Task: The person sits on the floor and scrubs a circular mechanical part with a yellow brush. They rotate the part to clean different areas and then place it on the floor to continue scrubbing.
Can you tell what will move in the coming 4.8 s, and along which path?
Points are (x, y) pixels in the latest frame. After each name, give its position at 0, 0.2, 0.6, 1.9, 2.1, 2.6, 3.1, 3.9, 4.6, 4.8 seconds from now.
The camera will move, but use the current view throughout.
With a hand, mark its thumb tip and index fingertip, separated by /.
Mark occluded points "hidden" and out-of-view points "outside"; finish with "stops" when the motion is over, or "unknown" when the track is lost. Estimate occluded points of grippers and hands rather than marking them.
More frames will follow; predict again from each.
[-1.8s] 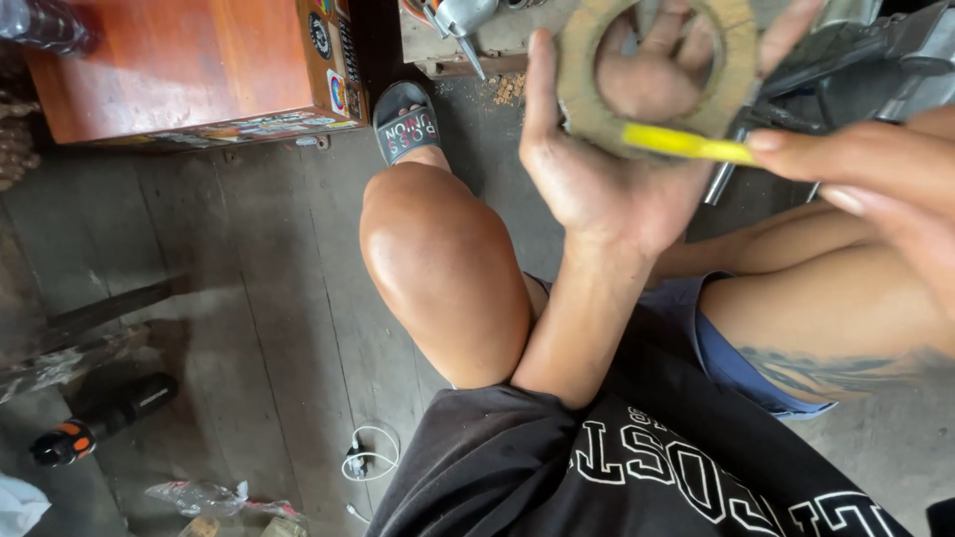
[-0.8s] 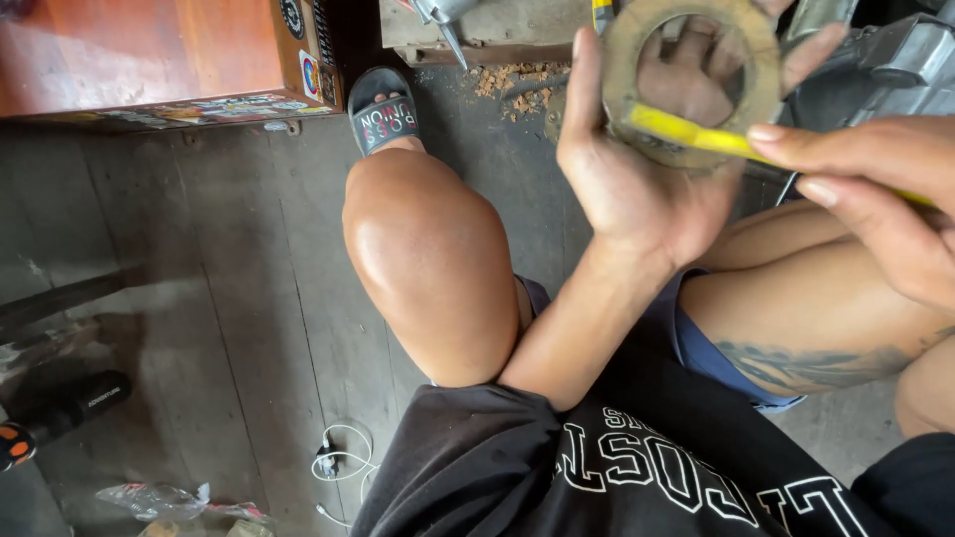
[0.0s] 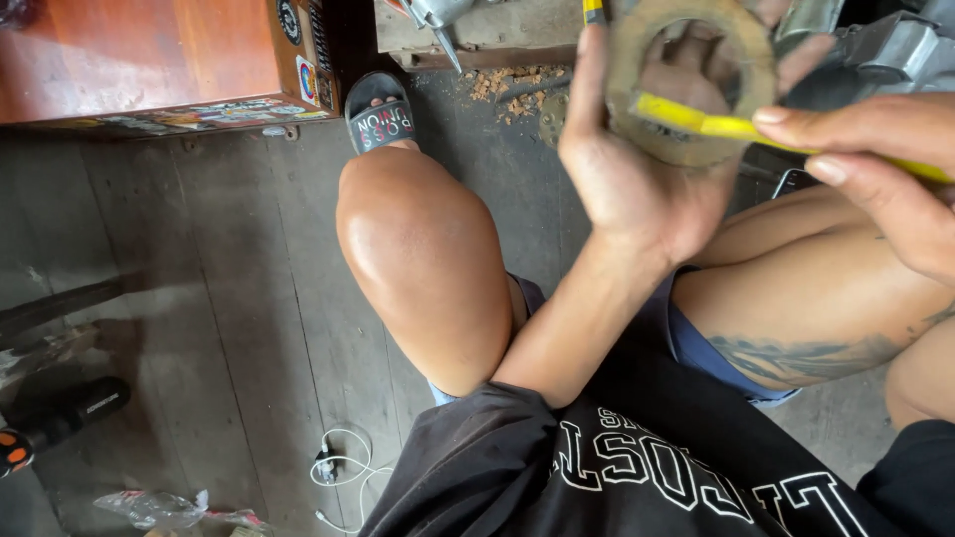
stack of ring-shaped clutch plates: (691, 78) (661, 70) (668, 77) (698, 91) (720, 93) (667, 79) (662, 56) (735, 82) (696, 89) (716, 93)
yellow brush: (783, 137) (800, 148) (806, 168) (798, 172) (789, 173) (809, 167) (837, 86) (793, 130) (769, 168) (769, 160)
left hand: (581, 25)/outside (560, 22)/outside (571, 28)/outside (575, 48)/outside (608, 41)/outside (560, 32)/outside (563, 33)/outside (613, 15)/(720, 6) (571, 46)/outside (599, 63)/outside
right hand: (823, 163)/(764, 126) (835, 167)/(778, 135) (845, 187)/(785, 153) (850, 201)/(795, 160) (839, 203)/(788, 156) (863, 190)/(802, 154) (803, 147)/(834, 42) (756, 188)/(762, 88) (817, 206)/(750, 148) (814, 193)/(753, 130)

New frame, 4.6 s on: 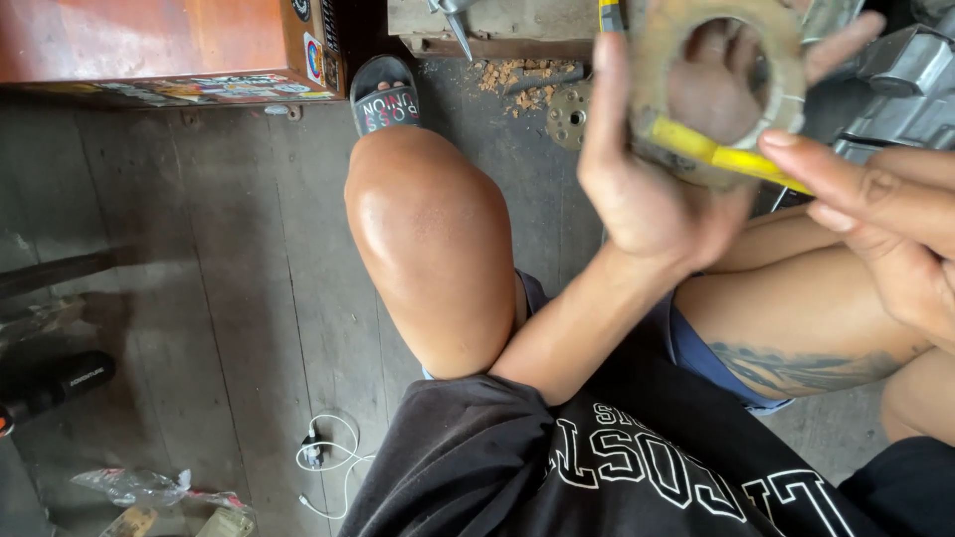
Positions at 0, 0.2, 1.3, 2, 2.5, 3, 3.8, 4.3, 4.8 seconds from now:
stack of ring-shaped clutch plates: (718, 85) (738, 91) (755, 100) (666, 80) (708, 85) (695, 81) (748, 101) (732, 83) (710, 93)
yellow brush: (783, 172) (784, 163) (804, 180) (817, 191) (820, 192) (805, 185) (778, 171) (776, 159) (811, 180)
left hand: (593, 33)/outside (621, 53)/outside (603, 35)/outside (579, 38)/outside (616, 38)/(748, 3) (597, 49)/outside (648, 18)/(754, 0) (644, 7)/outside (618, 31)/(724, 5)
right hand: (829, 212)/(766, 150) (827, 199)/(770, 131) (855, 225)/(807, 161) (845, 266)/(812, 160) (852, 228)/(802, 166) unknown

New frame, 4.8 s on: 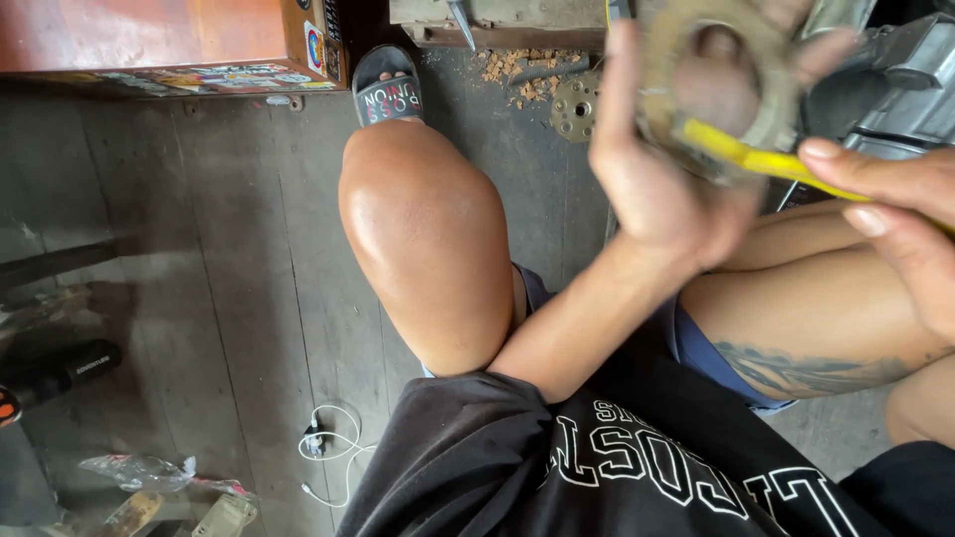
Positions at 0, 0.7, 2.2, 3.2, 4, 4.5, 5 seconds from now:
stack of ring-shaped clutch plates: (716, 85) (707, 83) (745, 83) (766, 86) (791, 110) (785, 106) (781, 89)
yellow brush: (821, 176) (824, 190) (820, 165) (850, 147) (875, 102) (832, 137) (872, 62)
left hand: (621, 19)/outside (618, 29)/outside (644, 37)/outside (671, 10)/outside outside/(835, 28) outside/(831, 40) outside
right hand: (861, 211)/(808, 154) (864, 225)/(812, 163) (860, 208)/(811, 138) (887, 187)/(837, 131) (885, 168)/(849, 117) (868, 176)/(834, 117) (909, 116)/(896, 32)

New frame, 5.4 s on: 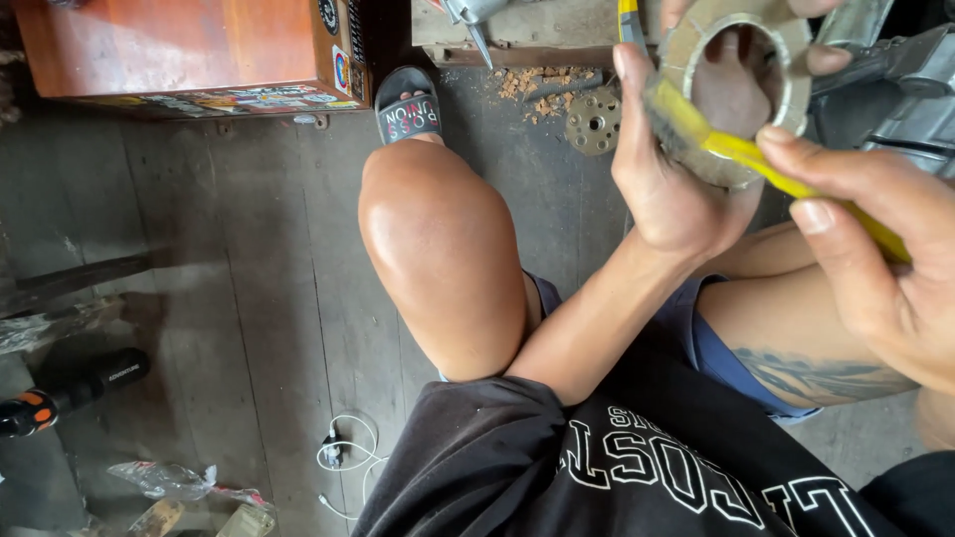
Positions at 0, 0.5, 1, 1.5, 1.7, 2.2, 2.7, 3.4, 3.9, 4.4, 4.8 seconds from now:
stack of ring-shaped clutch plates: (731, 87) (722, 95) (726, 100) (706, 104) (686, 94) (705, 74) (708, 61) (759, 76) (725, 72) (743, 76) (746, 76)
yellow brush: (776, 169) (781, 165) (777, 162) (772, 167) (769, 174) (766, 146) (766, 139) (757, 111) (749, 128) (760, 130) (760, 118)
left hand: (622, 44)/(745, 3) (622, 62)/outside (622, 62)/outside (608, 69)/outside (596, 61)/outside (618, 32)/outside (619, 21)/outside (673, 30)/outside (616, 26)/outside (640, 34)/outside (636, 29)/outside
right hand: (813, 209)/(779, 145) (813, 209)/(779, 143) (802, 208)/(771, 143) (804, 201)/(775, 138) (806, 194)/(766, 139) (808, 194)/(767, 120) (811, 190)/(760, 117) (807, 173)/(765, 86) (797, 187)/(750, 106) stops

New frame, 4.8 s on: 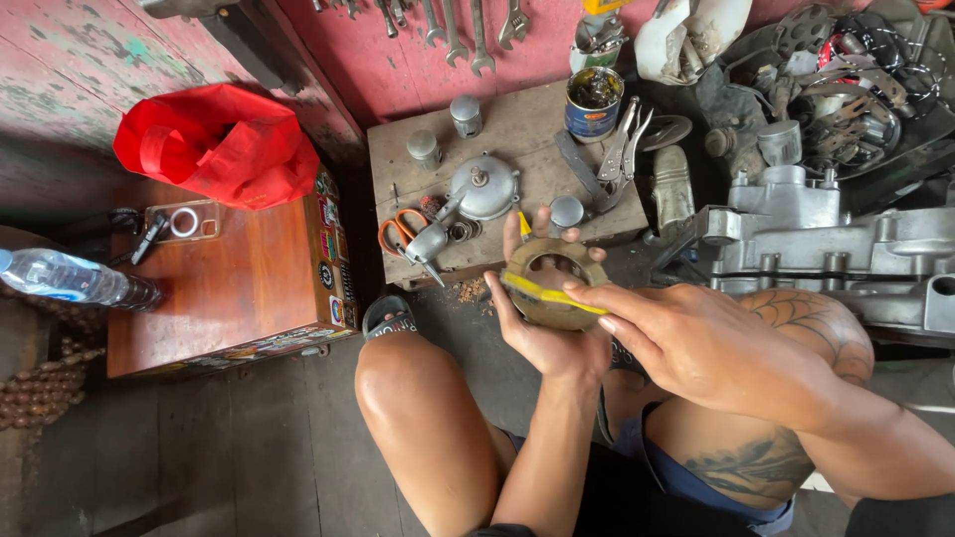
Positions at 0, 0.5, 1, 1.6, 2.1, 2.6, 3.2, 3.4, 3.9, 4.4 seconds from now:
stack of ring-shaped clutch plates: (557, 282) (556, 285) (543, 283) (537, 283) (535, 284) (538, 283) (565, 293) (567, 292) (557, 288) (554, 286)
yellow brush: (575, 301) (571, 304) (571, 310) (575, 313) (578, 314) (578, 320) (572, 274) (580, 266) stops
left hand: (487, 274)/(513, 219) (486, 277)/(512, 221) (478, 276)/(502, 221) (472, 278)/(492, 223) (469, 278)/(492, 223) (470, 280)/(494, 222) (487, 281)/(527, 212) (491, 275)/(538, 207) (480, 269)/(527, 203) (477, 263)/(530, 199)
right hand: (611, 331)/(568, 294) (607, 330)/(561, 291) (604, 334)/(559, 299) (608, 334)/(562, 303) (608, 336)/(563, 306) (615, 343)/(569, 313) (608, 316)/(569, 273) (619, 304)/(580, 265) stops

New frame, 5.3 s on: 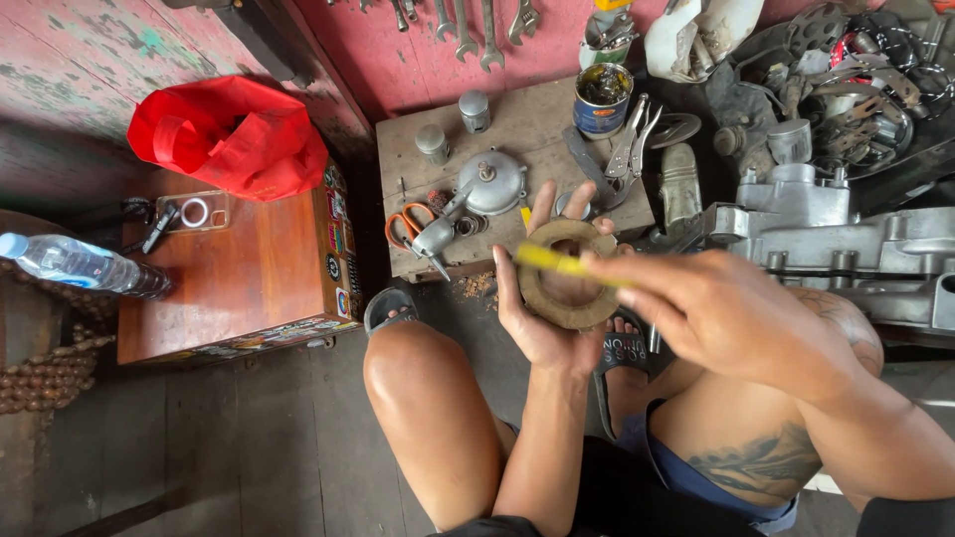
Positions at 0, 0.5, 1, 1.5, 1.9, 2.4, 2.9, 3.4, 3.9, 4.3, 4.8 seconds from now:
stack of ring-shaped clutch plates: (570, 274) (572, 274) (578, 280) (582, 280) (573, 277) (551, 279) (560, 281) (580, 265) stops
yellow brush: (591, 270) (595, 278) (600, 255) (608, 246) (584, 292) (578, 274) (585, 249) (602, 234) (593, 258) (600, 252) (602, 250)
left hand: (494, 248)/(552, 187) (492, 248)/(562, 186) (491, 250)/(569, 190) (496, 249)/(577, 190) (486, 247)/(569, 186) (467, 255)/(545, 187) (470, 253)/(554, 188) (489, 231)/(582, 172) (497, 232)/(588, 175) (496, 230)/(587, 171) (503, 225)/(594, 173)
right hand: (626, 301)/(585, 261) (634, 310)/(587, 275) (628, 295)/(590, 260) (638, 285)/(603, 251) (631, 304)/(584, 268) (621, 299)/(573, 265) (620, 288)/(576, 256) (644, 271)/(604, 232) (640, 278)/(596, 247) (646, 282)/(600, 242) (642, 289)/(600, 249)

